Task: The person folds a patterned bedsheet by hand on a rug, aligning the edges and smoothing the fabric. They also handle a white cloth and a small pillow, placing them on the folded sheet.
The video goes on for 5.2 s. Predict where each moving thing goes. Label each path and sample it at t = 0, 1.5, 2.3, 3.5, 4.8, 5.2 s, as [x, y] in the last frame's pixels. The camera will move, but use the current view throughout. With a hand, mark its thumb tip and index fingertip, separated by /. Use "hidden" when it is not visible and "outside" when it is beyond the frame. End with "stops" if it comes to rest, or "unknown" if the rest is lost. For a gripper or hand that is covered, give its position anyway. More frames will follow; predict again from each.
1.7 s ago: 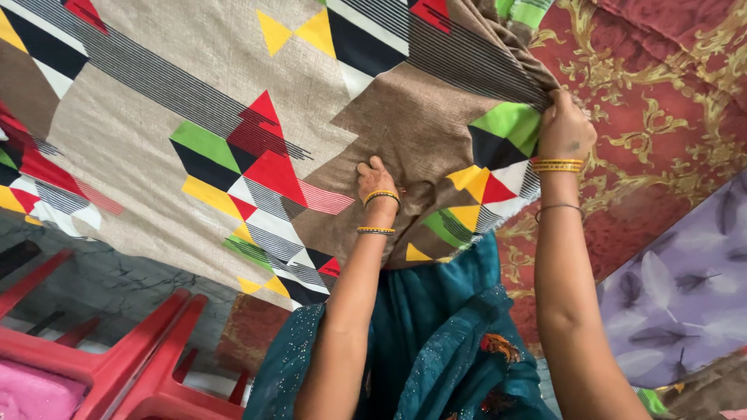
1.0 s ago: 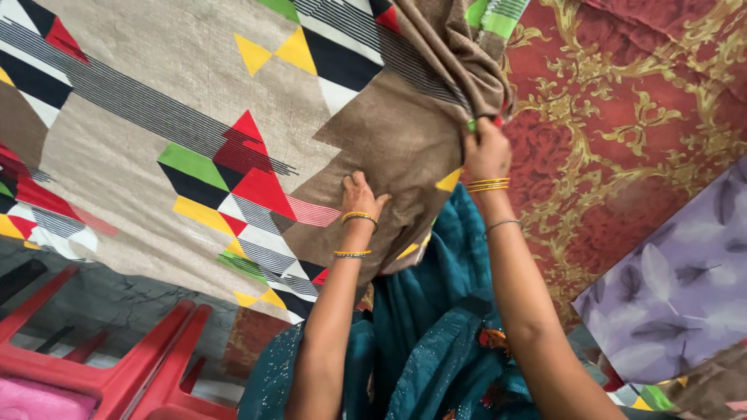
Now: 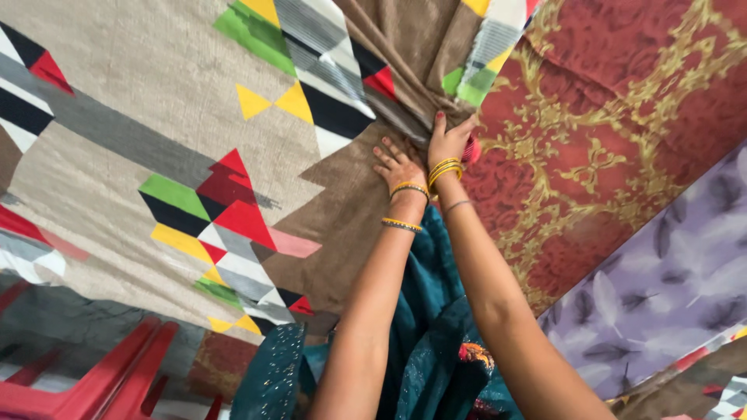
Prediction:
brown geometric patterned bedsheet: [239, 152] [251, 138] [300, 140] [317, 171] [329, 159] [333, 145]
left hand: [416, 162]/[405, 136] [418, 154]/[404, 141] [422, 161]/[410, 140] [469, 162]/[438, 128] [470, 159]/[438, 129] [476, 129]/[445, 101]
right hand: [440, 110]/[478, 108] [449, 114]/[479, 112] [449, 124]/[481, 114] [462, 106]/[453, 102] [503, 69]/[510, 68] [509, 64]/[511, 58]

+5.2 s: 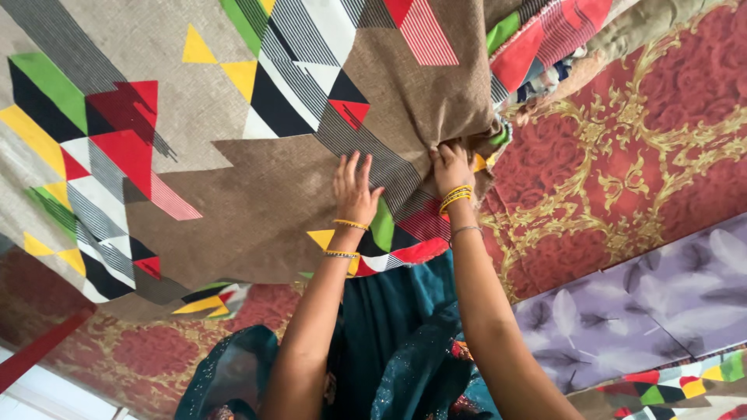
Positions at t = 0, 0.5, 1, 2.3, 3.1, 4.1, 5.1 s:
brown geometric patterned bedsheet: [257, 134] [279, 120] [305, 82] [310, 57] [303, 36] [286, 17] [303, 32]
left hand: [383, 188]/[369, 154] [445, 136]/[410, 100] [442, 139]/[404, 106] [458, 138]/[403, 106] [460, 141]/[401, 108] [463, 140]/[403, 108] [460, 139]/[410, 103]
right hand: [433, 152]/[438, 148] [463, 133]/[461, 129] [475, 69]/[486, 38] [477, 64]/[485, 37] [474, 61]/[485, 38] [473, 65]/[480, 52] [532, 50]/[540, 54]

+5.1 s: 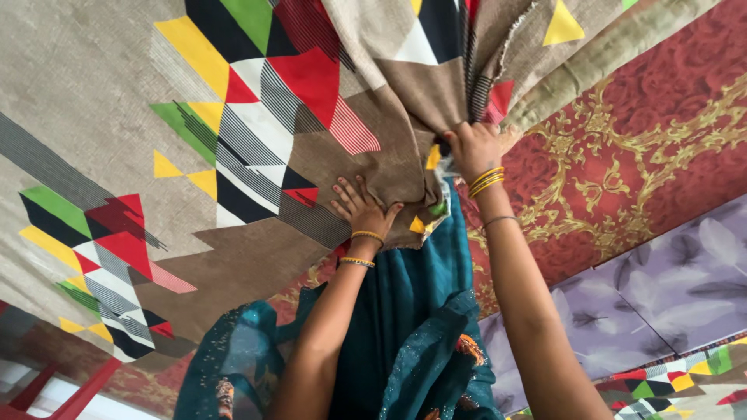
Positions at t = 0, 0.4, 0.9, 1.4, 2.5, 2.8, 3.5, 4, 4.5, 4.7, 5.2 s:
brown geometric patterned bedsheet: [245, 146] [256, 141] [269, 131] [303, 120] [316, 90] [326, 93] [323, 96] [330, 89] [330, 74] [330, 71] [368, 55]
left hand: [403, 204]/[356, 177] [409, 216]/[391, 180] [428, 197]/[437, 169] [468, 151]/[477, 115] [475, 151]/[468, 114] [482, 152]/[469, 113] [484, 150]/[475, 113] [485, 160]/[474, 118] [484, 161]/[474, 123] [486, 159]/[475, 120] [480, 162]/[472, 120]
right hand: [448, 132]/[457, 134] [564, 120]/[570, 136] [523, 143]/[525, 139] [494, 125]/[495, 115] [486, 110]/[488, 94] [487, 108]/[489, 94] [489, 106]/[489, 92] [487, 109]/[488, 93] [486, 108]/[488, 93] stops

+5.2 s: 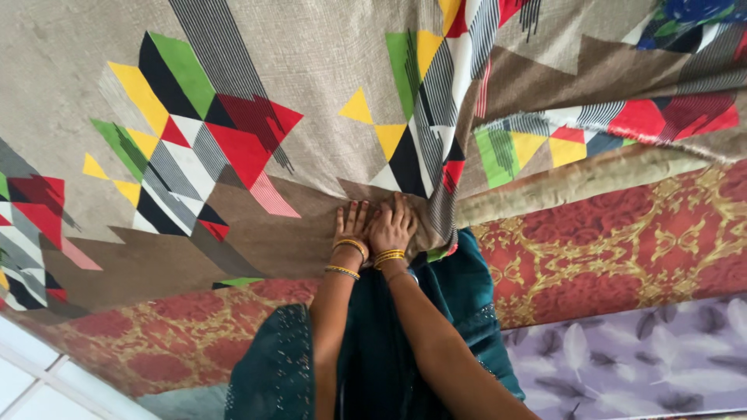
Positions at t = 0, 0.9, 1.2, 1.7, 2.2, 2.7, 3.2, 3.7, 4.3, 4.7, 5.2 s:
brown geometric patterned bedsheet: [303, 134] [322, 164] [334, 169] [348, 167] [350, 162] [367, 160] [374, 168] [362, 177] [361, 180] [363, 176] [381, 174]
left hand: [373, 246]/[378, 209] [375, 236]/[381, 203] [407, 244]/[389, 201] [413, 223]/[408, 217] [410, 226]/[411, 224] [412, 233]/[421, 221] [417, 244]/[428, 230] [388, 257]/[383, 248] [391, 258]/[390, 252] [418, 262]/[415, 252] [484, 224]/[471, 186]
right hand: [379, 212]/[384, 201] [386, 222]/[387, 207] [462, 189]/[476, 179] [417, 214]/[408, 204] [447, 210]/[440, 200] [499, 215]/[509, 213] [512, 208]/[519, 207] [509, 209]/[518, 208] [502, 212]/[521, 209] [514, 211]/[521, 208] [483, 194]/[492, 176]

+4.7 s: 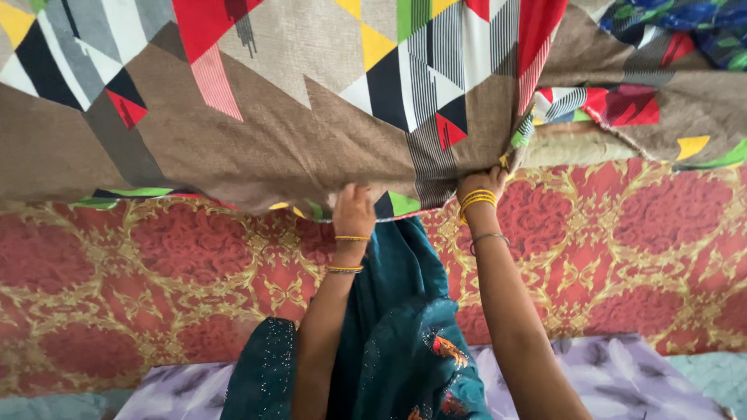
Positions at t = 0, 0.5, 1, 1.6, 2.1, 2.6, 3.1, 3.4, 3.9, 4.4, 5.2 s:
brown geometric patterned bedsheet: [327, 99] [350, 92] [357, 84] [373, 57] [392, 65] [409, 87] [431, 92] [438, 93] [447, 84] [442, 89] [431, 63]
left hand: [367, 200]/[367, 188] [440, 178]/[436, 133] [432, 157]/[437, 130] [433, 169]/[434, 135] [428, 162]/[432, 135] [431, 170]/[433, 131] [482, 161]/[473, 123] [493, 163]/[500, 136] [489, 164]/[499, 135] [492, 169]/[499, 135] [486, 171]/[495, 136]
right hand: [466, 181]/[472, 184] [450, 136]/[461, 119] [453, 138]/[455, 119] [447, 143]/[451, 120] [444, 141]/[449, 120] [449, 144]/[451, 123] [537, 119]/[533, 100] [519, 127]/[515, 109] [537, 157]/[541, 154] [569, 179]/[577, 177] [553, 168]/[561, 152]

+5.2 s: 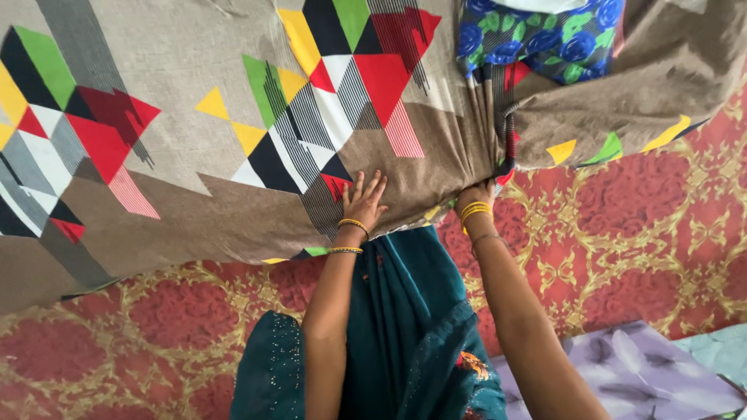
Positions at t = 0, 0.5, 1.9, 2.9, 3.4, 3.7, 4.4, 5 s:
brown geometric patterned bedsheet: [315, 128] [234, 123] outside stops
white cloth: [539, 5] [539, 5] [539, 5] [539, 5] [539, 5] [539, 5] [539, 5] outside
left hand: [386, 210]/[384, 178] [384, 294]/[378, 256] [640, 311]/[687, 264] [587, 209]/[635, 120] [564, 169]/[594, 72] [599, 126]/[632, 15] [627, 41]/outside outside
right hand: [456, 191]/[464, 175] [424, 308]/[429, 280] [680, 325]/[691, 285] [624, 181]/[621, 137] [620, 152]/[603, 113] [657, 110]/[641, 69] [663, 19]/outside outside

